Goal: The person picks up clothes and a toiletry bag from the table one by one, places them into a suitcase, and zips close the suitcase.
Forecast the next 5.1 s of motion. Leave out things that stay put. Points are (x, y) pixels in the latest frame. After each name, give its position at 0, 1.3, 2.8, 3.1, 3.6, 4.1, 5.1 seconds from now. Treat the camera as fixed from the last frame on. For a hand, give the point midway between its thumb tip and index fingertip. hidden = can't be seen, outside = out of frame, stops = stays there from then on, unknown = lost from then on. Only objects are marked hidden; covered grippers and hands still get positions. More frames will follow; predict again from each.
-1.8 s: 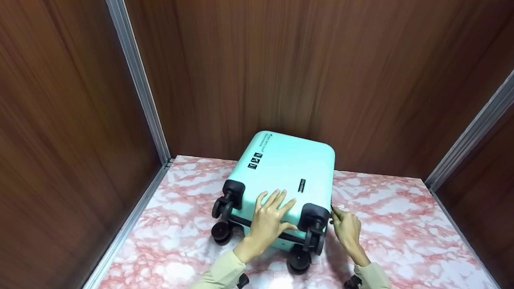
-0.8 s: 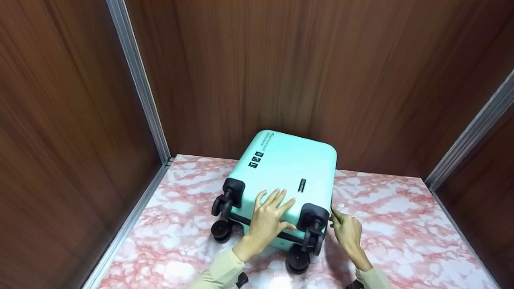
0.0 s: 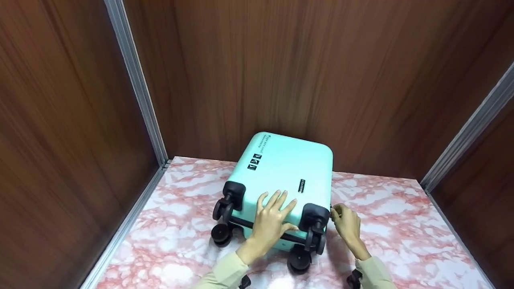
left hand: (302, 212) (303, 211) (311, 211) stops
right hand: (335, 206) (335, 221) (338, 215) (337, 215) (338, 219) (340, 216) (343, 225)

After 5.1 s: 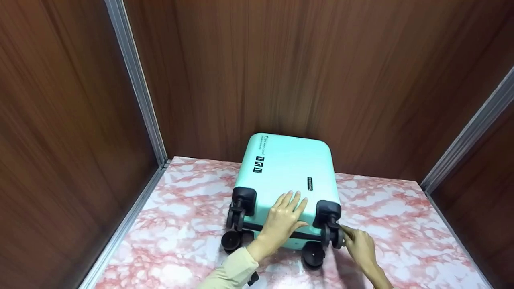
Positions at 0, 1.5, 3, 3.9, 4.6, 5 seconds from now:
right hand: (343, 226) (347, 233) (346, 242) (341, 246) (337, 250) (336, 248)

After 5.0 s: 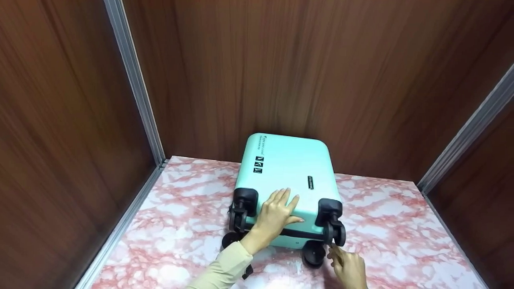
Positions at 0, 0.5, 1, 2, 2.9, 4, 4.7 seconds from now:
left hand: (305, 206) (305, 206) (305, 207) (306, 208) (306, 207) (297, 221) (297, 241)
right hand: (334, 248) (334, 249) (335, 248) (308, 246) (302, 247) (302, 248) (303, 251)

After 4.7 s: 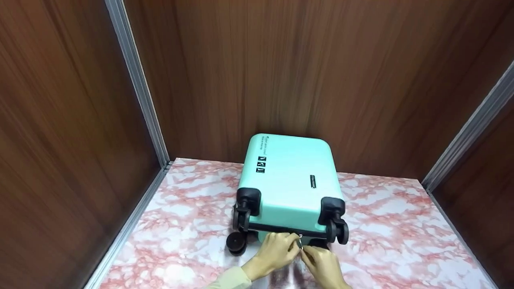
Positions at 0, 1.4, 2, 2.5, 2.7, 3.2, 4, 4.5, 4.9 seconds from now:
right hand: (306, 249) (307, 246) (307, 230) (309, 214) (308, 209) (313, 207) stops

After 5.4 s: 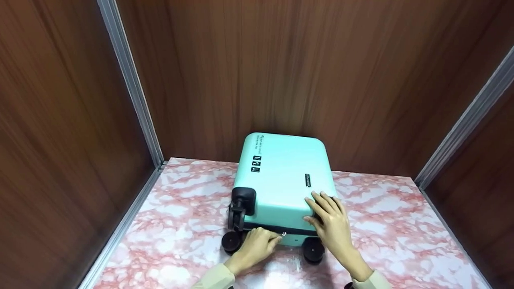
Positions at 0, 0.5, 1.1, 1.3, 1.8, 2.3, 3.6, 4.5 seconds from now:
left hand: (286, 236) (283, 238) (276, 236) (276, 235) (264, 235) (262, 237) (248, 234) (244, 232)

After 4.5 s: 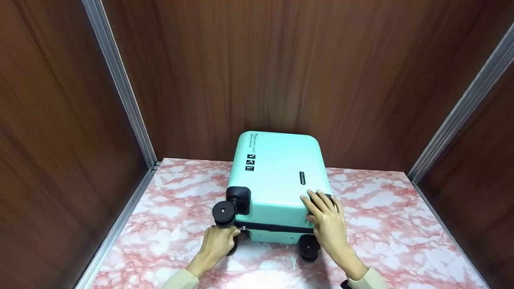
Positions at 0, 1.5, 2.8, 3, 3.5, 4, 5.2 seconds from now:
left hand: (240, 231) (234, 229) (223, 221) (224, 216) (225, 208) (225, 211) (225, 212)

